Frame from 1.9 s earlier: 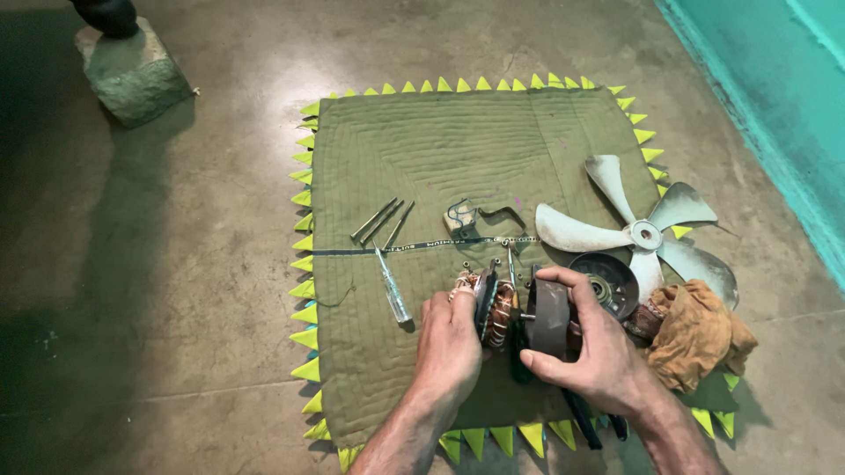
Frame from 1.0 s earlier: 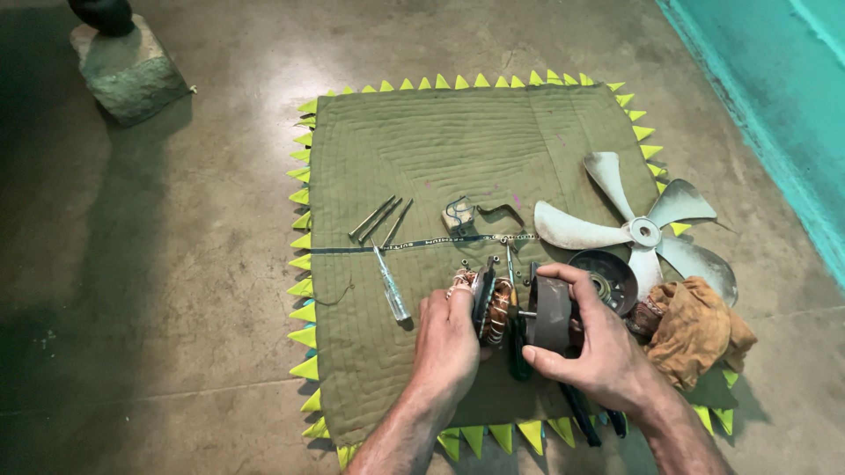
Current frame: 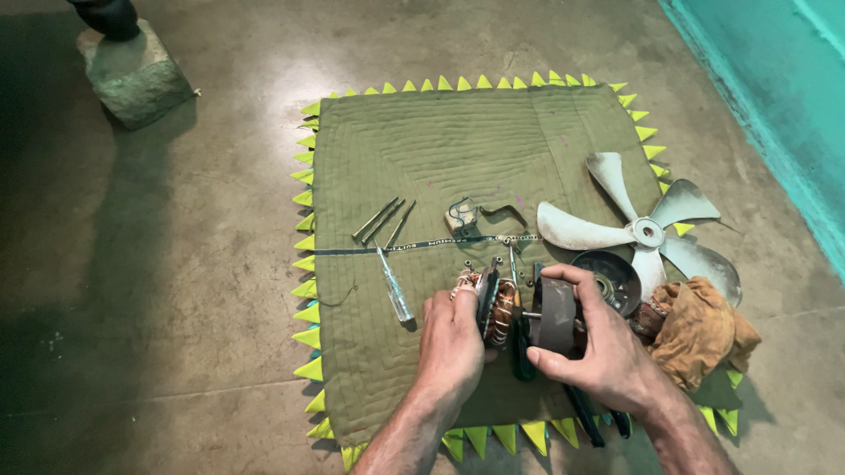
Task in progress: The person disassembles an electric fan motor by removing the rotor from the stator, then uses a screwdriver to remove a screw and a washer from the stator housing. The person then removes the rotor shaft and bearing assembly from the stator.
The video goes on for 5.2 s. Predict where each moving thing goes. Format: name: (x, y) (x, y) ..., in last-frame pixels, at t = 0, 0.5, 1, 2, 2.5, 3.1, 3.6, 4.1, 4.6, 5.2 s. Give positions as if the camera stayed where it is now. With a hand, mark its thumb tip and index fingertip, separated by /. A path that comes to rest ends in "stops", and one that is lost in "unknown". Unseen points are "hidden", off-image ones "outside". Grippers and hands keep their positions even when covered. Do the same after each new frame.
left hand: (465, 284)/(474, 302) (465, 284)/(474, 305) (465, 285)/(474, 304) (466, 286)/(474, 304) (465, 286)/(473, 305) (466, 285)/(473, 304) (467, 286)/(472, 303) (465, 287)/(473, 304) (507, 285)/(472, 308) (491, 282)/(471, 299)

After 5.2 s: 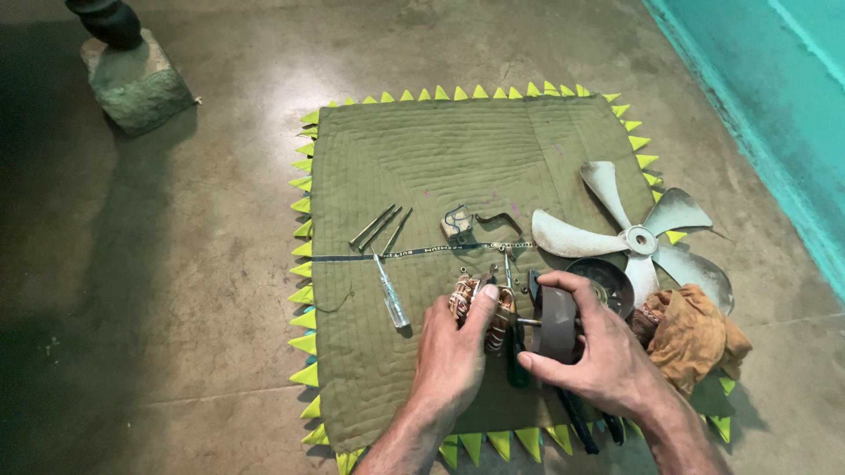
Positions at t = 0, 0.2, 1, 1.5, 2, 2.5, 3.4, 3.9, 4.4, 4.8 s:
black motor end cover: (557, 325) (557, 326) (558, 322) (556, 326) (559, 325) (578, 316) (573, 311) (576, 313) (584, 300) (587, 298)
left hand: (486, 289)/(467, 307) (487, 289)/(464, 313) (486, 293)/(459, 312) (483, 292)/(460, 311) (487, 291)/(458, 310) (469, 283)/(454, 305) (478, 292)/(444, 297) (478, 292)/(448, 300) (480, 291)/(451, 303) (483, 293)/(455, 305)
right hand: (524, 364)/(543, 271) (520, 365)/(544, 274) (518, 347)/(541, 278) (515, 367)/(541, 274) (516, 358)/(545, 277) (540, 344)/(564, 272) (550, 358)/(576, 262) (552, 359)/(579, 264) (548, 343)/(590, 251) (558, 341)/(599, 253)

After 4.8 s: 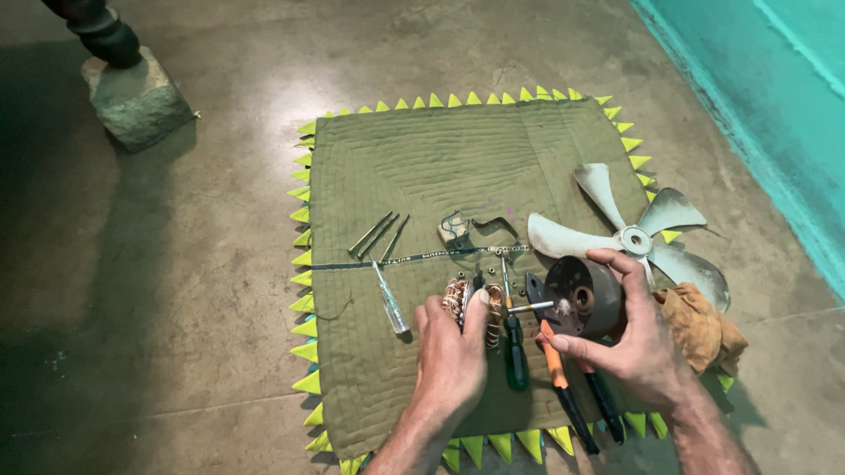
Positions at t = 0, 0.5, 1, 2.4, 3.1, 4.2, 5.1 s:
black motor end cover: (582, 298) (605, 281) (599, 287) (549, 302) (538, 319) (530, 328) (480, 298)
copper-wound stator with rotor shaft: (473, 309) (468, 306) (458, 307) (435, 329) stops
green-handled screwdriver: (511, 326) (511, 326) (511, 326) (511, 326) (511, 326) (511, 326) (527, 352)
left hand: (480, 296)/(454, 308) (473, 291)/(448, 306) (447, 287)/(433, 308) (507, 268)/(510, 273) (496, 293)/(497, 294) (488, 301)/(494, 305) (430, 288)/(443, 288)
right hand: (555, 341)/(593, 253) (599, 322)/(622, 233) (625, 324)/(599, 238) (593, 297)/(551, 254) (597, 333)/(557, 282) (599, 346)/(586, 294) (511, 402)/(516, 372)

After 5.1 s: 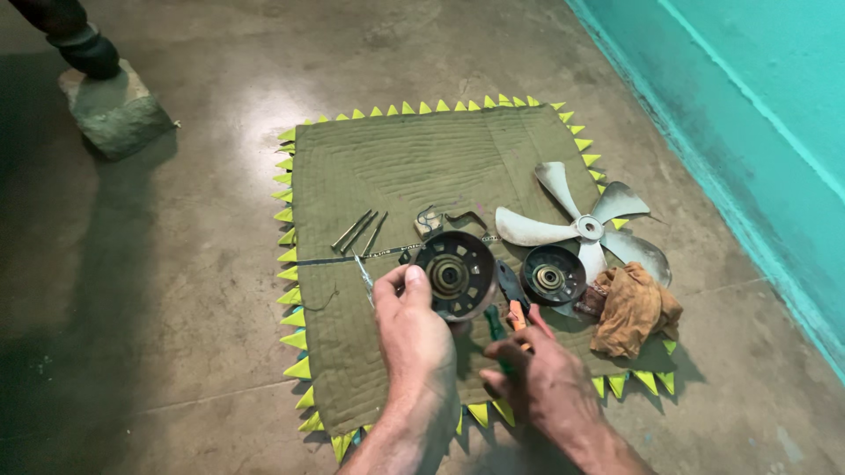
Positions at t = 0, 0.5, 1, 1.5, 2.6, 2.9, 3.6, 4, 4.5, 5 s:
black motor end cover: (453, 276) (477, 282) (495, 289) (496, 286) (498, 288) (496, 291) (499, 289) (499, 289) (500, 292) (477, 289)
green-handled screwdriver: (496, 326) (556, 290) (568, 273) (595, 274) (613, 313) (615, 313) (616, 314) (617, 315) (634, 309) (614, 306)
left hand: (408, 267)/(419, 270) (428, 272)/(448, 266) (438, 270)/(477, 277) (445, 268)/(469, 271) (448, 273)/(473, 276) (444, 273)/(471, 280) (449, 271)/(471, 276) (449, 271)/(474, 277) (451, 272)/(473, 278) (431, 271)/(448, 279)
right hand: (485, 374)/(488, 347) (575, 293)/(596, 270) (605, 280)/(607, 272) (663, 264)/(648, 263) (581, 309)/(579, 291) (585, 307)/(580, 291) (589, 307)/(584, 290) (590, 308)/(586, 290) (613, 296)/(607, 283) (573, 294)/(583, 277)

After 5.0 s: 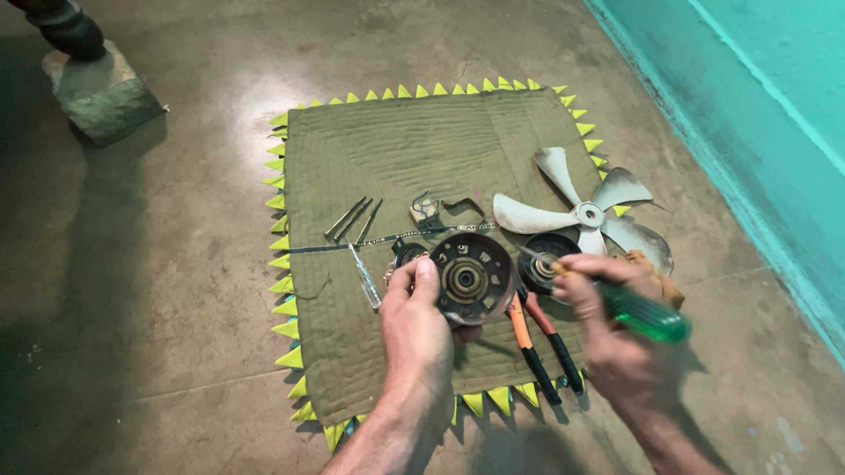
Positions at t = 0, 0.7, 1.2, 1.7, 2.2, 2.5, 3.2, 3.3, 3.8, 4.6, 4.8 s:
black motor end cover: (470, 278) (448, 280) (450, 283) (473, 290) (483, 303) (486, 305) (496, 315) (496, 316) (499, 322) stops
green-handled screwdriver: (605, 293) (501, 347) (499, 355) (504, 370) stops
left hand: (423, 260)/(442, 268) (403, 267)/(414, 268) (406, 264)/(419, 269) (424, 277)/(449, 278) (439, 284)/(458, 285) (446, 287)/(461, 285) (467, 287)/(475, 290) (468, 287)/(475, 290) (473, 296)/(476, 298) (474, 298)/(478, 305) (475, 296)/(479, 305)
right hand: (568, 283)/(579, 266) (491, 342)/(492, 317) (503, 350)/(489, 327) (511, 335)/(490, 309) (515, 306)/(518, 286) (506, 320)/(504, 298) (504, 328)/(504, 308) (503, 330)/(504, 311) (504, 332)/(508, 318) stops

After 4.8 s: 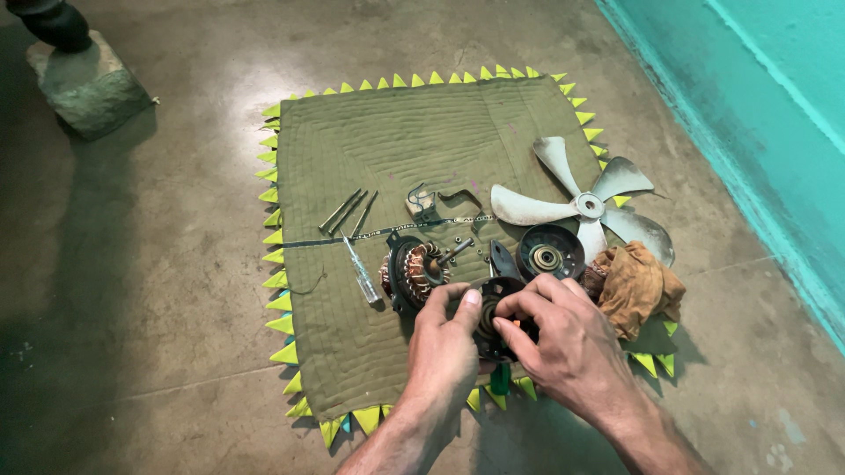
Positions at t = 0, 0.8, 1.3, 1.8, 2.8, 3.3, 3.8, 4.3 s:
black motor end cover: (498, 317) (498, 318) (499, 324) (500, 323) (467, 293) (439, 269) (407, 243) (359, 220)
left hand: (473, 287)/(478, 296) (472, 293)/(476, 295) (480, 294)/(476, 301) (478, 297)/(481, 299) (431, 270)/(438, 273) (396, 260)/(403, 254) (358, 238)/(372, 234) (308, 220)/(326, 217)
right hand: (500, 329)/(508, 315) (503, 330)/(503, 315) (501, 337)/(505, 319) (501, 331)/(511, 318) (547, 284)/(553, 278) (488, 342)/(497, 297) (483, 349)/(488, 309) (462, 342)/(472, 288)

